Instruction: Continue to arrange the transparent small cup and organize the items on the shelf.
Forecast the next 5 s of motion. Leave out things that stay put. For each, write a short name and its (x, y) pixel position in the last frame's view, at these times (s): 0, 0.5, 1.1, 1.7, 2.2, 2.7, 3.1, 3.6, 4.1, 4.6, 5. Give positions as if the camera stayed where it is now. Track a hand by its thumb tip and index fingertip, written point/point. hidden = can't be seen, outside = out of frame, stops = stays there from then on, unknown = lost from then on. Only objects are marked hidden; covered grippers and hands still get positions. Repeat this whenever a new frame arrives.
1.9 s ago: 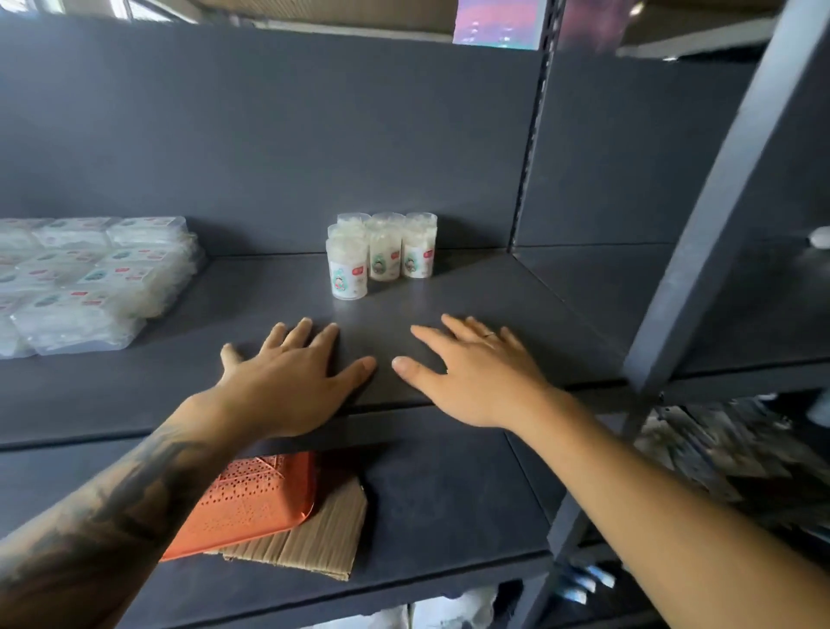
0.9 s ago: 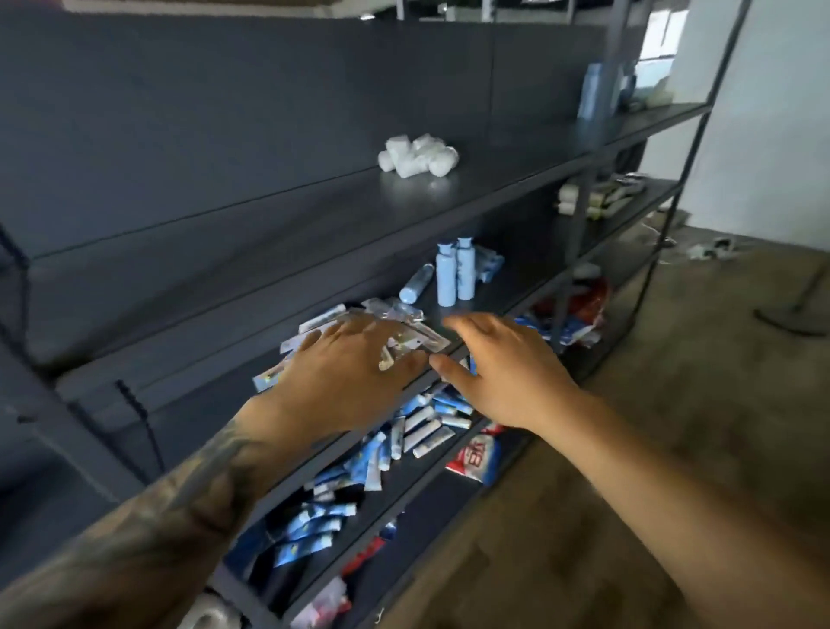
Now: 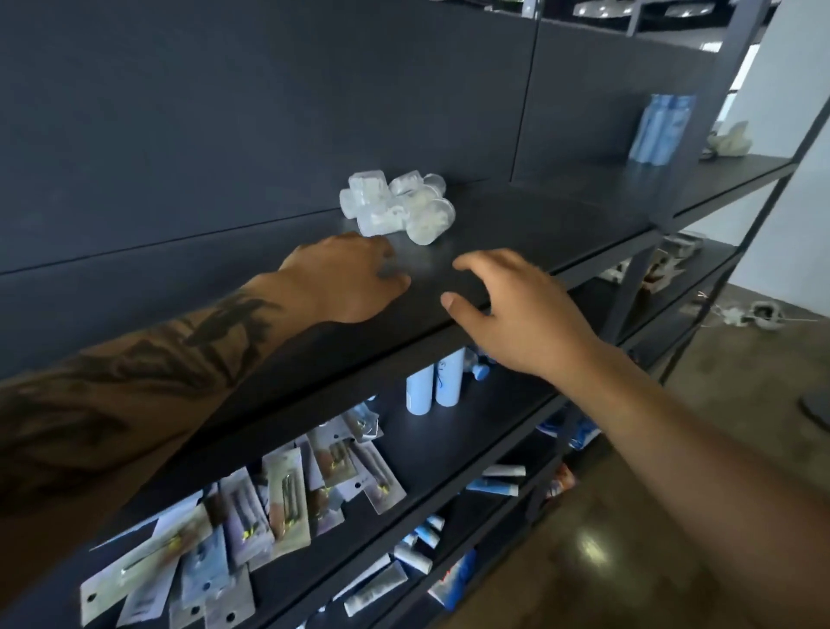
clear cylindrical floss-pick cup: (429, 220) (429, 220) (428, 226) (318, 269) outside hidden hidden hidden hidden hidden hidden
clear cylindrical floss-pick cup: (380, 220) (380, 220) (374, 226) (212, 315) outside hidden hidden hidden hidden hidden hidden
left hand: (410, 271)/(392, 256) (399, 224)/(378, 188) (384, 239)/(366, 205) (243, 341)/(188, 304) outside unknown
right hand: (446, 295)/(456, 264) (453, 232)/(431, 195) (444, 236)/(417, 207) (345, 285)/(298, 253) (2, 557)/outside unknown

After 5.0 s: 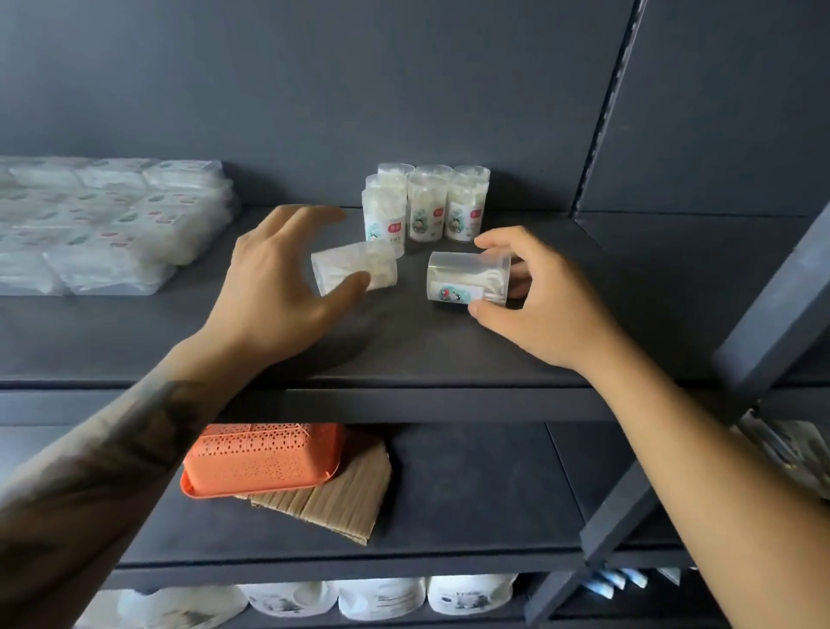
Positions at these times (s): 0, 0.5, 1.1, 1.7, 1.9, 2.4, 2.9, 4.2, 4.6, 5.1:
clear cylindrical floss-pick cup: (468, 279) (466, 281) (458, 279) (459, 272) (455, 249) (428, 230) (425, 227) (425, 217) stops
clear cylindrical floss-pick cup: (354, 267) (352, 263) (352, 263) (352, 263) (352, 263) (352, 263) (352, 263) (416, 266) (439, 286) (438, 279)
left hand: (364, 274)/(342, 219) (442, 322)/(429, 257) (456, 320)/(442, 315) (458, 319)/(429, 316) (431, 346)/(403, 322) (409, 358)/(388, 318) (409, 353)/(387, 315) (439, 292)/(419, 242) (449, 318)/(442, 298) (457, 331)/(439, 279)
right hand: (473, 305)/(475, 244) (483, 303)/(495, 242) (477, 293)/(478, 240) (463, 296)/(471, 235) (450, 270)/(462, 216) (430, 246)/(437, 207) (430, 249)/(433, 204) (434, 294)/(438, 239) (447, 264)/(443, 233) (456, 266)/(454, 233)

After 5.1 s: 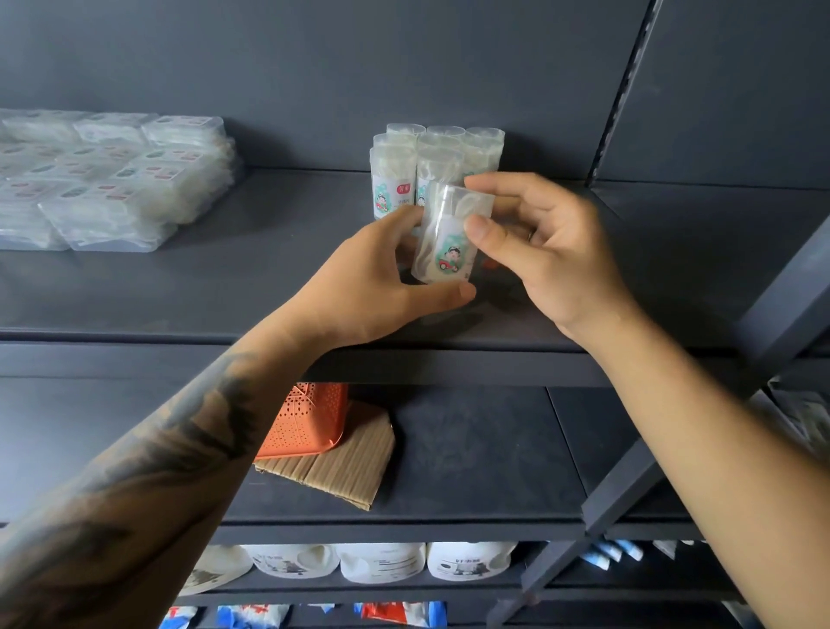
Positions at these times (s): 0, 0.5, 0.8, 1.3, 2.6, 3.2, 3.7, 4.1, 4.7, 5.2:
clear cylindrical floss-pick cup: (451, 236) (452, 235) (459, 232) (480, 191) stops
left hand: (470, 292)/(451, 239) (473, 280)/(457, 254) (471, 287)/(447, 243) (460, 288)/(423, 263) (444, 296)/(419, 269) outside/(816, 469) outside outside outside outside
right hand: (471, 223)/(469, 187) (469, 241)/(462, 185) (467, 246)/(462, 190) (495, 202)/(485, 162) (496, 285)/(515, 254) outside outside outside outside outside

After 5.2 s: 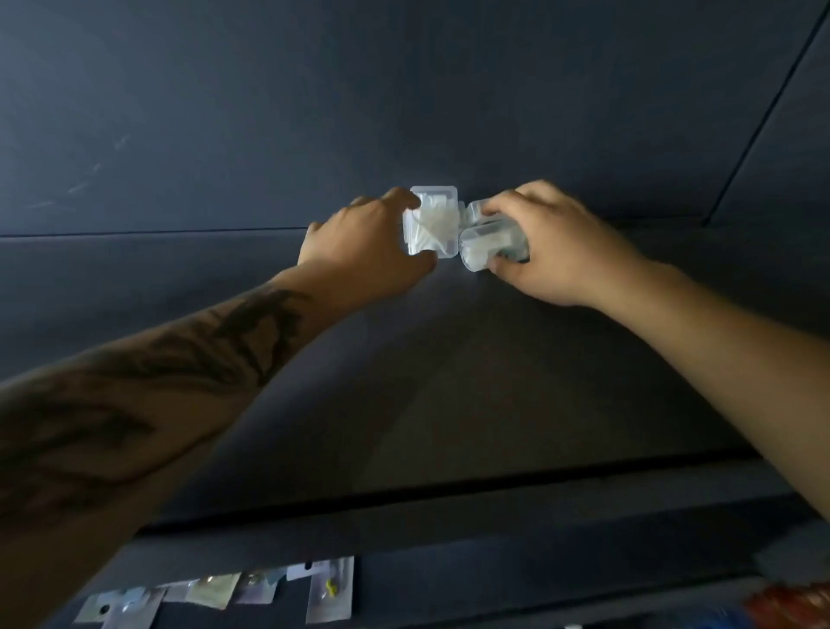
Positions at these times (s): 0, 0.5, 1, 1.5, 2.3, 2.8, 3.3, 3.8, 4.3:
clear cylindrical floss-pick cup: (492, 244) (489, 249) (484, 240) (391, 330) hidden hidden hidden outside outside
clear rectangular floss-pick box: (432, 222) (433, 227) (409, 240) (258, 372) hidden hidden hidden outside outside
left hand: (436, 256)/(421, 200) (455, 256)/(437, 175) (441, 272)/(418, 195) (323, 438)/(247, 309) unknown
right hand: (488, 265)/(483, 212) (498, 263)/(482, 216) (485, 261)/(478, 213) (405, 381)/(362, 299) unknown

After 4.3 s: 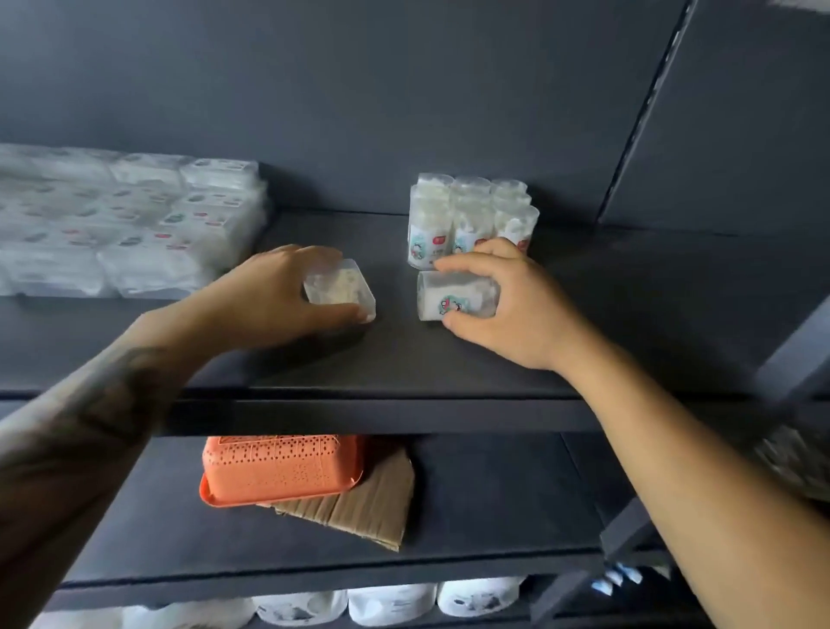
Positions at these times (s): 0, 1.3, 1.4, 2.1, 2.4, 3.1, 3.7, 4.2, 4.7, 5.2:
clear cylindrical floss-pick cup: (456, 296) (440, 291) (436, 290) (439, 269) (432, 255) stops
clear rectangular floss-pick box: (341, 291) (325, 273) (325, 273) (325, 273) (325, 273) (325, 273) (353, 312) (271, 336) outside outside
left hand: (365, 312)/(344, 254) (456, 325)/(413, 312) (453, 321)/(411, 316) (446, 331)/(402, 280) (434, 324)/(390, 285) (418, 316)/(390, 303) (353, 336)/(384, 290) (226, 323)/(257, 301) outside outside
right hand: (446, 315)/(436, 264) (452, 307)/(467, 269) (448, 304)/(459, 266) (440, 281)/(446, 242) (437, 265)/(436, 229) (441, 267)/(440, 226) (433, 324)/(429, 293) (304, 343)/(297, 297) (32, 271)/outside outside

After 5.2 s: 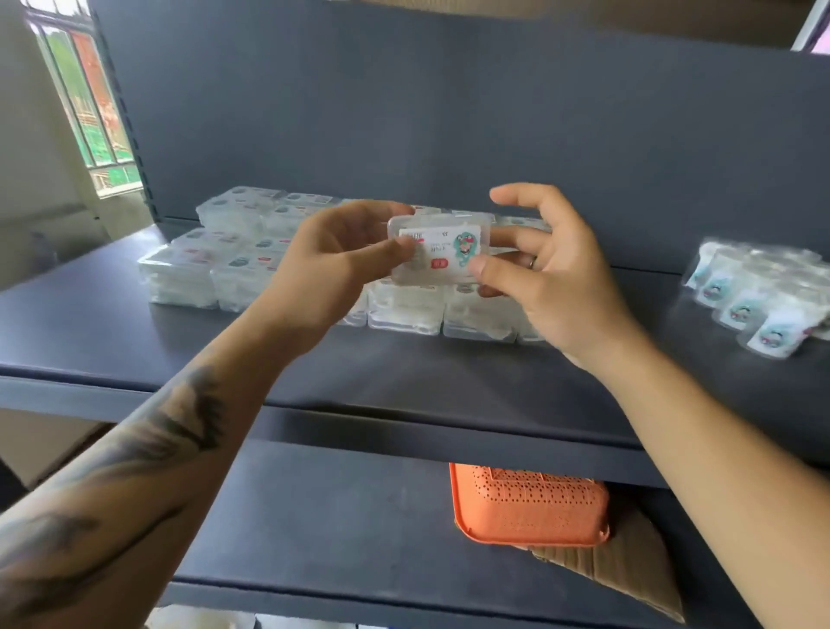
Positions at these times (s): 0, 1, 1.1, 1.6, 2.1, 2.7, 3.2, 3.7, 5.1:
clear rectangular floss-pick box: (438, 249) (320, 192) (312, 201) (323, 233) (357, 226) (347, 222) (347, 222) hidden hidden
left hand: (407, 245)/(415, 225) (289, 221)/(299, 134) (281, 224)/(294, 150) (297, 253)/(298, 204) (287, 265)/(300, 243) (289, 264)/(301, 244) (287, 239)/(297, 220) (633, 353)/(588, 302) outside
right hand: (472, 265)/(492, 202) (345, 192)/(334, 164) (336, 198)/(324, 172) (314, 255)/(322, 219) (351, 234)/(357, 216) (346, 217)/(353, 209) (343, 220)/(358, 203) (613, 342)/(628, 290) unknown

